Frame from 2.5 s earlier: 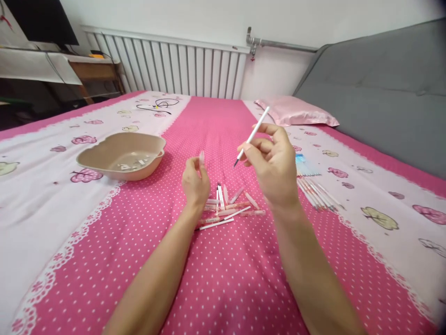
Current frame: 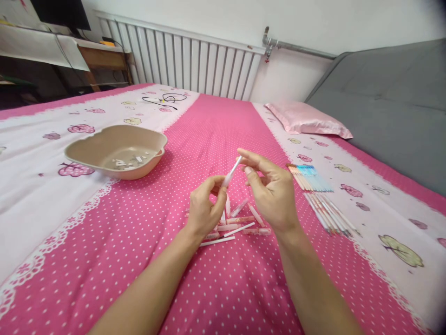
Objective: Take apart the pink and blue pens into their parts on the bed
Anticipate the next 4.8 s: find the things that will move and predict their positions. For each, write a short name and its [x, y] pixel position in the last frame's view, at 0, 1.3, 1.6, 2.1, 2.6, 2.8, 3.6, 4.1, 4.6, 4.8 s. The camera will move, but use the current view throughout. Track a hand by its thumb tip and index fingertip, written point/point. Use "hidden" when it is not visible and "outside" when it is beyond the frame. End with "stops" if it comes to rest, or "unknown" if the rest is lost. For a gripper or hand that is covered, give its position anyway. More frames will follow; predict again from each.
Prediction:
white pen refill: [232, 171] [201, 160] [216, 165] [235, 179] [236, 178] stops
translucent pink pen grip section: [226, 182] [201, 172] [213, 177] [227, 188] stops
translucent pink pen barrel: [239, 208] [240, 181] [258, 159] [266, 153] [258, 155] [255, 155] [246, 158] stops
left hand: [226, 189]/[229, 182] [203, 178]/[204, 174] [214, 182]/[215, 179] [225, 195]/[229, 192] [227, 194]/[229, 193] [227, 194]/[229, 193] [227, 193]/[229, 190] [227, 193]/[229, 190] [229, 193]/[231, 191] [232, 195]/[235, 189]
right hand: [251, 169]/[240, 148] [241, 184]/[239, 182] [251, 162]/[254, 159] [261, 157]/[262, 151] [253, 159]/[251, 153] [249, 160]/[247, 156] [241, 166]/[238, 160] stops

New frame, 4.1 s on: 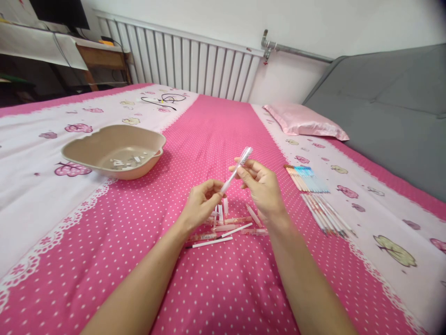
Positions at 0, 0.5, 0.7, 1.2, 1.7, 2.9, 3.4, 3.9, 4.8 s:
left hand: [225, 194]/[227, 191] [228, 194]/[229, 191] [230, 195]/[233, 190] [233, 196]/[233, 189] [236, 201]/[232, 190] [235, 200]/[235, 193] [234, 198]/[234, 190] [236, 200]/[236, 195] [231, 198]/[235, 194]
right hand: [239, 167]/[235, 160] [236, 169]/[235, 160] [237, 169]/[235, 160] [233, 172]/[234, 163] [232, 173]/[236, 165] [232, 175]/[236, 162] [236, 172]/[236, 157] [232, 178]/[233, 160] [235, 174]/[232, 158]

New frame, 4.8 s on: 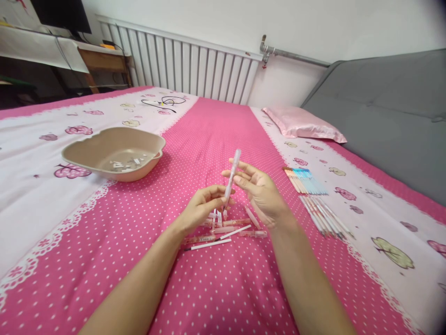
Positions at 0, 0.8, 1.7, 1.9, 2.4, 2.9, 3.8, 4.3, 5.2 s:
translucent pink pen grip section: [228, 193] [229, 192] [228, 193] [228, 193] [227, 198] [228, 198] [223, 199] [223, 193] [208, 182]
translucent pink pen barrel: [235, 165] [237, 165] [237, 167] [238, 166] [235, 166] [232, 168] [224, 171] [227, 168] [189, 167]
left hand: [229, 200]/[234, 196] [232, 202]/[233, 196] [234, 206]/[227, 195] [234, 204]/[232, 200] [227, 204]/[238, 203] [233, 209]/[231, 209] [233, 215]/[222, 210] [230, 200]/[229, 200] [218, 183]/[213, 189]
right hand: [234, 177]/[230, 161] [233, 176]/[235, 162] [228, 182]/[230, 168] [229, 181]/[229, 166] [228, 181]/[223, 169] [225, 185]/[221, 171] [219, 188]/[215, 176] [219, 186]/[216, 171] [214, 192]/[215, 185]

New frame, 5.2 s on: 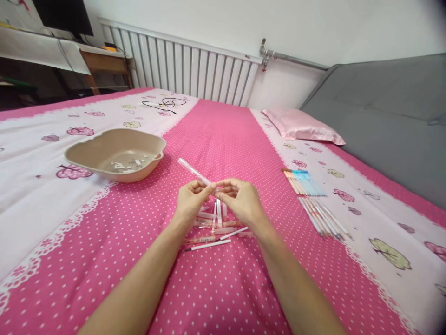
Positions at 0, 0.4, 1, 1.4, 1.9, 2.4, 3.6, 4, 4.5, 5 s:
translucent pink pen grip section: [208, 183] [213, 182] [300, 203] [370, 221] [347, 220] [344, 221] [343, 223] hidden hidden hidden
translucent pink pen barrel: [190, 168] [192, 168] [289, 178] [358, 200] [333, 207] [333, 206] [332, 208] hidden hidden hidden
left hand: [218, 184]/[213, 190] [214, 183]/[211, 183] [182, 218]/[174, 211] [180, 220]/[175, 214] stops
right hand: [215, 193]/[216, 187] [218, 189]/[217, 185] [307, 213]/[303, 204] [377, 231]/[372, 224] [356, 229]/[354, 225] [352, 229]/[350, 224] [354, 231]/[347, 231] [355, 233]/[348, 234] [357, 234]/[347, 234] [359, 232]/[350, 233]

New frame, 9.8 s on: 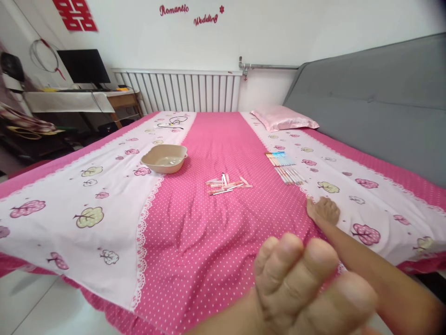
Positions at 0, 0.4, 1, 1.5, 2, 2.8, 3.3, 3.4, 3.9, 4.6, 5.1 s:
white pen refill: [225, 180] [225, 180] [225, 180] [225, 180] [225, 180] [224, 180] [225, 175] [226, 166] [234, 157] [227, 158] [225, 159]
left hand: [364, 314]/[363, 272] [271, 214]/[256, 183] [212, 177]/[196, 167] [220, 183]/[211, 175] [223, 185]/[217, 180] [214, 183]/[214, 180] [206, 185]/[207, 182] [203, 185]/[205, 181] [212, 184]/[211, 180] [214, 184]/[214, 180] [216, 184]/[215, 180]
right hand: [309, 199]/[323, 199] [309, 198]/[322, 197] [310, 196]/[322, 196] [258, 160]/[268, 153] [226, 175]/[221, 173] [224, 179]/[218, 175] [225, 167]/[220, 166] [229, 162]/[225, 159] [226, 156]/[223, 157] [222, 158]/[232, 143] [221, 159]/[230, 143]

